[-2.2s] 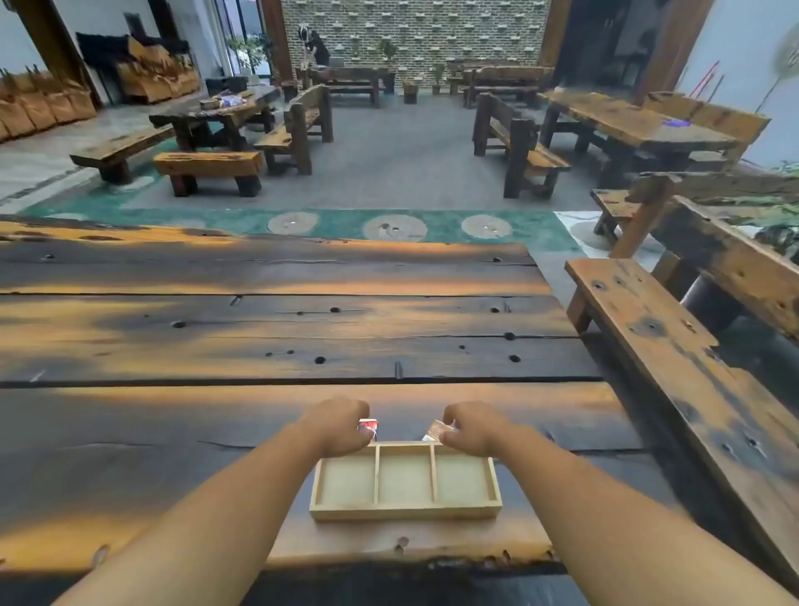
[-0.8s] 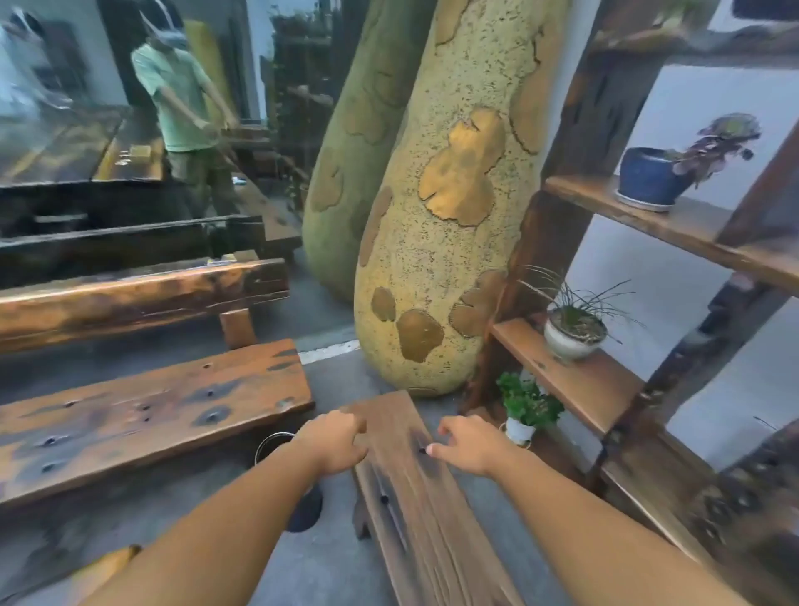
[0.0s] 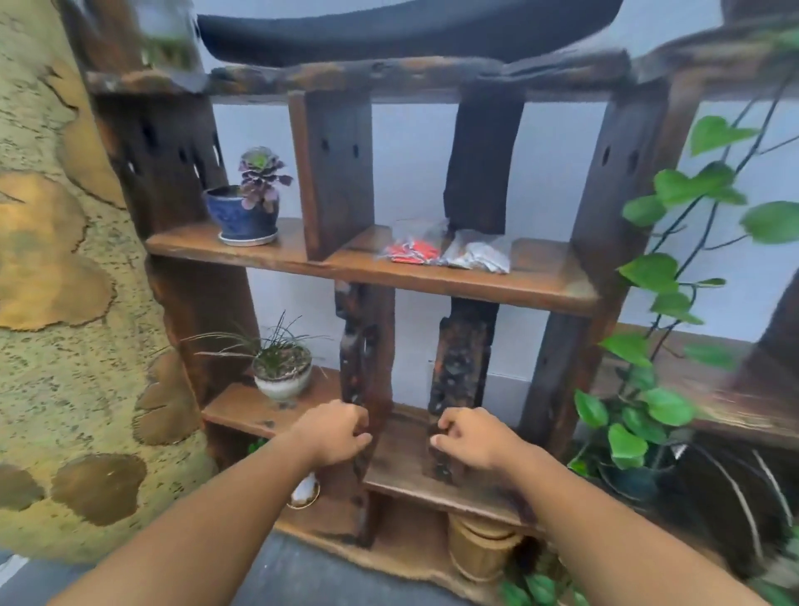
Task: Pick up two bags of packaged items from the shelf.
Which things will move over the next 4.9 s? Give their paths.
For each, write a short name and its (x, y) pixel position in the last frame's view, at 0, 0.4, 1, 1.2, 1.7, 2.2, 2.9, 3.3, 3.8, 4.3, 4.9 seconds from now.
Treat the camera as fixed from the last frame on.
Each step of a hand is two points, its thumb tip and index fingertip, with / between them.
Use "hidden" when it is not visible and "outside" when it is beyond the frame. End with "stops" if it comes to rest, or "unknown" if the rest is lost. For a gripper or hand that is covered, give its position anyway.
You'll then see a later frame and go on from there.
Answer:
clear zip bag for red sachets: (413, 242) (413, 242) (413, 242) (413, 242) (413, 242) (414, 243) (408, 237) (404, 223) (382, 221) (324, 263) (309, 268)
clear zip bag of white sachets: (476, 251) (476, 251) (476, 251) (476, 251) (476, 251) (479, 260) (474, 248) (471, 235) (464, 226) (484, 293) (454, 287)
bunch of red sachets: (412, 252) (412, 252) (412, 252) (412, 252) (412, 252) (411, 249) (407, 242) (401, 230) (378, 235) (313, 281) (296, 292)
left hand: (369, 434)/(362, 431) (406, 332)/(406, 323) (410, 248)/(412, 243) (415, 237)/(415, 229) (433, 228)/(429, 223) (446, 223)/(430, 234) (440, 217)/(425, 213) (444, 214)/(426, 209) (439, 203)/(407, 202) (408, 216)/(370, 228) (400, 200)/(357, 219)
right hand: (430, 437)/(440, 434) (460, 341)/(468, 340) (459, 247)/(467, 241) (463, 237)/(472, 233) (459, 232)/(470, 231) (461, 229)/(477, 238) (462, 217)/(475, 226) (463, 209)/(482, 213) (458, 194)/(483, 199) (446, 223)/(486, 240) (433, 198)/(470, 224)

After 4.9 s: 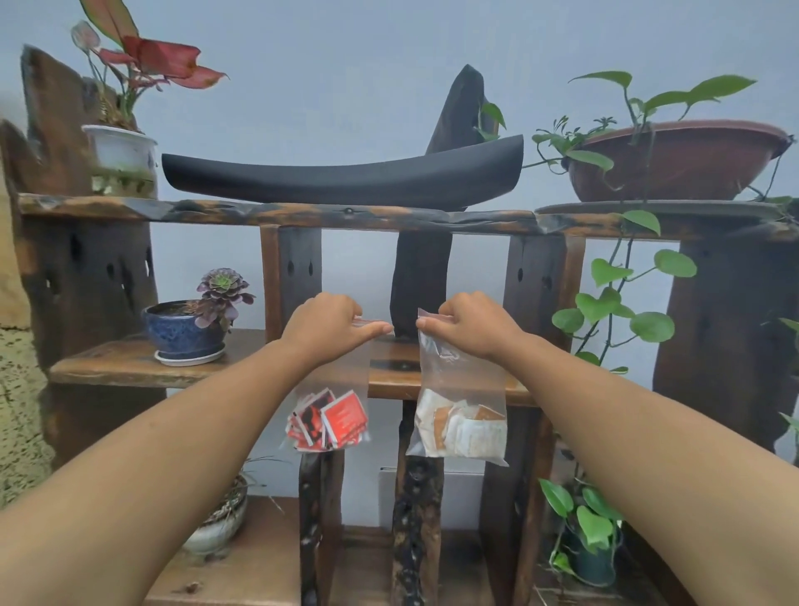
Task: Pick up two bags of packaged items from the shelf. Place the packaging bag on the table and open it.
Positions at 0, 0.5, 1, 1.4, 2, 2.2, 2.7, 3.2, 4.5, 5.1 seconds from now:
clear zip bag for red sachets: (332, 394) (313, 413) (135, 483) outside hidden hidden hidden hidden hidden hidden
clear zip bag of white sachets: (461, 399) (434, 403) (288, 436) (14, 520) hidden hidden hidden hidden hidden hidden
bunch of red sachets: (328, 421) (311, 449) (129, 526) outside hidden hidden hidden hidden hidden hidden
left hand: (390, 320)/(350, 338) (366, 333)/(320, 352) (213, 374)/(154, 405) outside unknown
right hand: (420, 317)/(455, 339) (387, 323)/(422, 348) (225, 363)/(276, 379) outside/(4, 421) unknown

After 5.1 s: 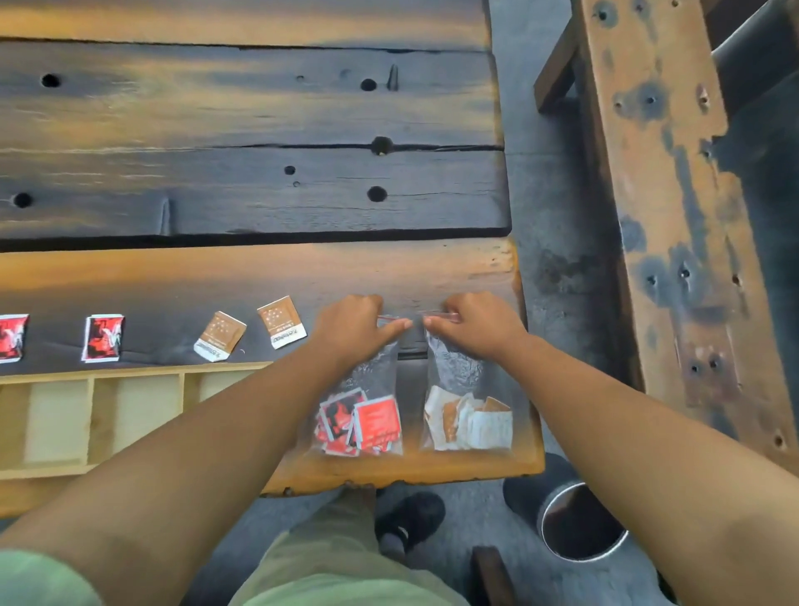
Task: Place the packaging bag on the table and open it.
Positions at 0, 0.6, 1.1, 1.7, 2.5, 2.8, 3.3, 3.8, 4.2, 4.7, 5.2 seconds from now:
clear zip bag for red sachets: (361, 394) (356, 387) (357, 389) (356, 389) (323, 418) (280, 465) (179, 477) (36, 464) outside outside outside
bunch of red sachets: (358, 424) (355, 418) (353, 427) (359, 430) (340, 469) (306, 519) (201, 534) (26, 530) outside outside outside
left hand: (411, 317)/(375, 318) (408, 309)/(372, 299) (357, 356)/(329, 345) (355, 412)/(325, 400) (323, 447)/(324, 423) (287, 497)/(257, 448) (184, 508)/(152, 465) (32, 491)/(21, 439) outside outside outside/(2, 488)
right hand: (424, 318)/(456, 329) (421, 310)/(445, 310) (410, 351)/(419, 337) (376, 405)/(398, 380) (363, 440)/(367, 423) (326, 487)/(320, 470) (226, 493)/(221, 476) (75, 489)/(87, 474) outside/(20, 438) outside outside

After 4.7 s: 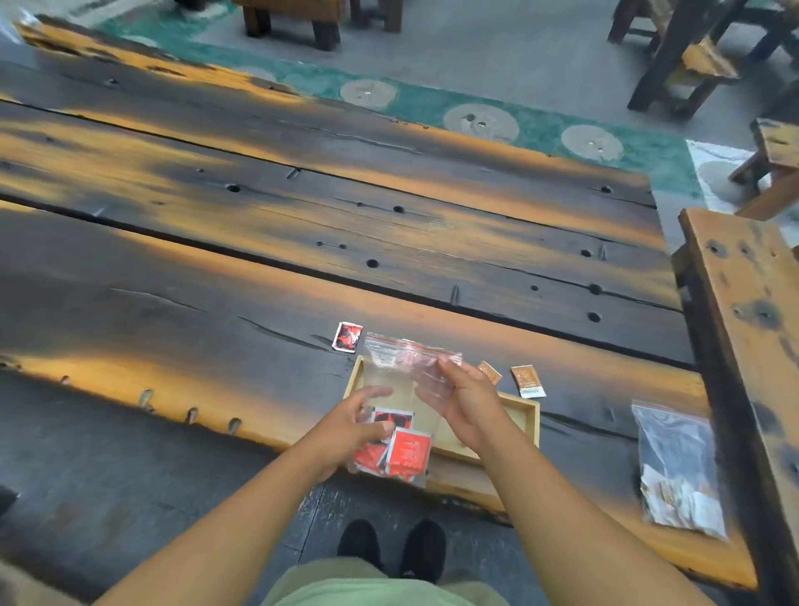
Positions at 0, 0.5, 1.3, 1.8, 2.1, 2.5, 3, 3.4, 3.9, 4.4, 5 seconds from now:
clear zip bag for red sachets: (399, 406) (403, 408) (377, 384) (386, 375) (380, 395) (376, 402) (394, 399) (389, 401) (393, 395) (388, 405) (384, 403)
bunch of red sachets: (393, 447) (395, 446) (371, 406) (386, 394) (369, 412) (368, 417) (374, 415) (378, 415) (381, 413) (377, 415) (374, 413)
left hand: (396, 424)/(395, 391) (395, 428)/(394, 418) (373, 410)/(375, 391) (381, 346)/(385, 346) (387, 363)/(386, 370) (398, 376)/(412, 361) (417, 397)/(424, 360) (413, 387)/(420, 360) (394, 379)/(413, 359) (417, 369)/(395, 387) (404, 365)/(394, 396)
right hand: (435, 360)/(425, 362) (439, 357)/(426, 361) (417, 349)/(398, 351) (406, 340)/(393, 348) (406, 349)/(405, 339) (393, 358)/(396, 382) (414, 386)/(407, 389) (404, 374)/(407, 384) (406, 373)/(408, 384) (392, 391)/(388, 391) (394, 378)/(382, 388)

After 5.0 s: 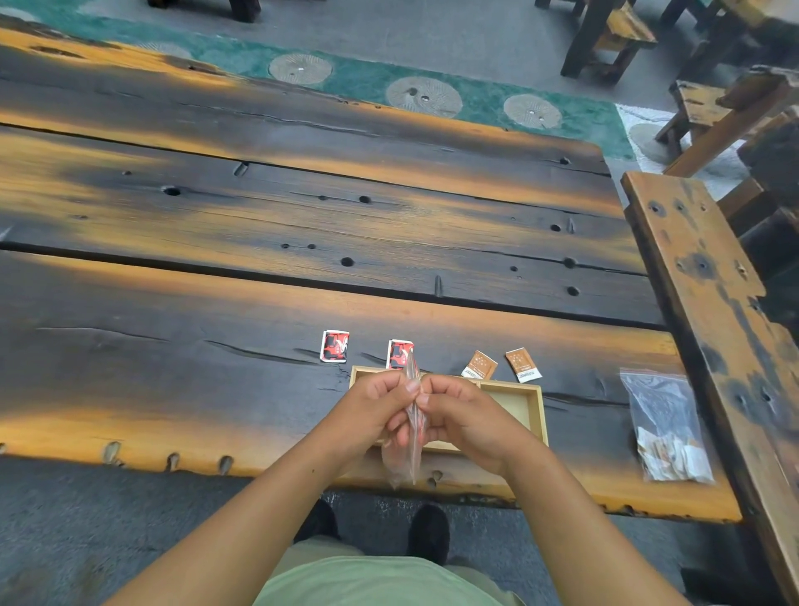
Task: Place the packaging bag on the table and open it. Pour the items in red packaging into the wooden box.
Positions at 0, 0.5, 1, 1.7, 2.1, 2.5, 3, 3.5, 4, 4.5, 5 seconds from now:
clear zip bag for red sachets: (406, 425) (405, 422) (407, 411) (399, 413) (423, 356) (410, 319) (414, 326) (425, 336) (391, 364) (394, 415) (390, 431)
bunch of red sachets: (401, 440) (399, 434) (404, 409) (391, 425) (437, 388) (388, 379) (401, 384) (411, 391) (404, 417) (405, 459) (395, 466)
left hand: (421, 380)/(412, 413) (413, 376)/(422, 393) (394, 393)/(389, 407) (357, 381)/(341, 385) (384, 335)/(374, 316) (432, 367)/(397, 249) (443, 324)/(415, 249) (441, 311)/(432, 267) (383, 298)/(414, 312) (385, 358)/(420, 385) (376, 395)/(411, 422)
right hand: (413, 396)/(399, 407) (412, 391)/(401, 398) (426, 391)/(431, 398) (457, 386)/(464, 394) (456, 332)/(461, 341) (472, 292)/(487, 302) (479, 278)/(496, 294) (465, 317)/(444, 308) (419, 400)/(404, 387) (416, 438)/(404, 445) (409, 448)/(397, 464)

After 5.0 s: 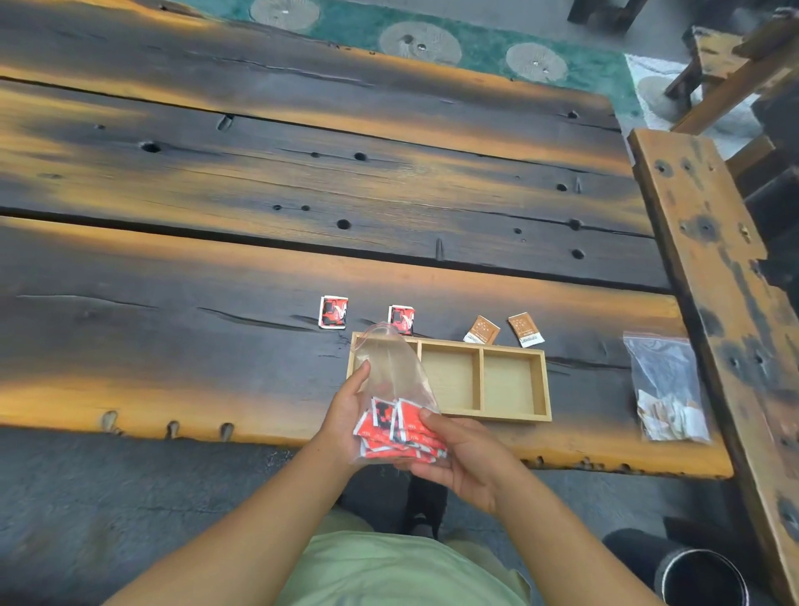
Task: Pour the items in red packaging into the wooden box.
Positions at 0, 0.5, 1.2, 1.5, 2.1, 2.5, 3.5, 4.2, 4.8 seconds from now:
clear zip bag for red sachets: (393, 397) (388, 399) (397, 393) (398, 395) (393, 383) (391, 383) (616, 383) (591, 376) (605, 379)
bunch of red sachets: (398, 431) (388, 404) (385, 365) stops
left hand: (379, 362)/(414, 388) (371, 361)/(404, 378) (373, 354)/(406, 366) (376, 359)/(407, 369) (374, 332)/(407, 350) (372, 302)/(394, 313) (570, 328)/(577, 330) (547, 328)/(551, 330) (571, 337)/(569, 328)
right hand: (414, 415)/(402, 430) (404, 417)/(394, 427) (419, 407)/(404, 425) (417, 413)/(403, 431) (412, 432)/(408, 445) (425, 433)/(424, 441) (632, 431)/(659, 444) (607, 423)/(628, 433) (619, 421)/(637, 428)

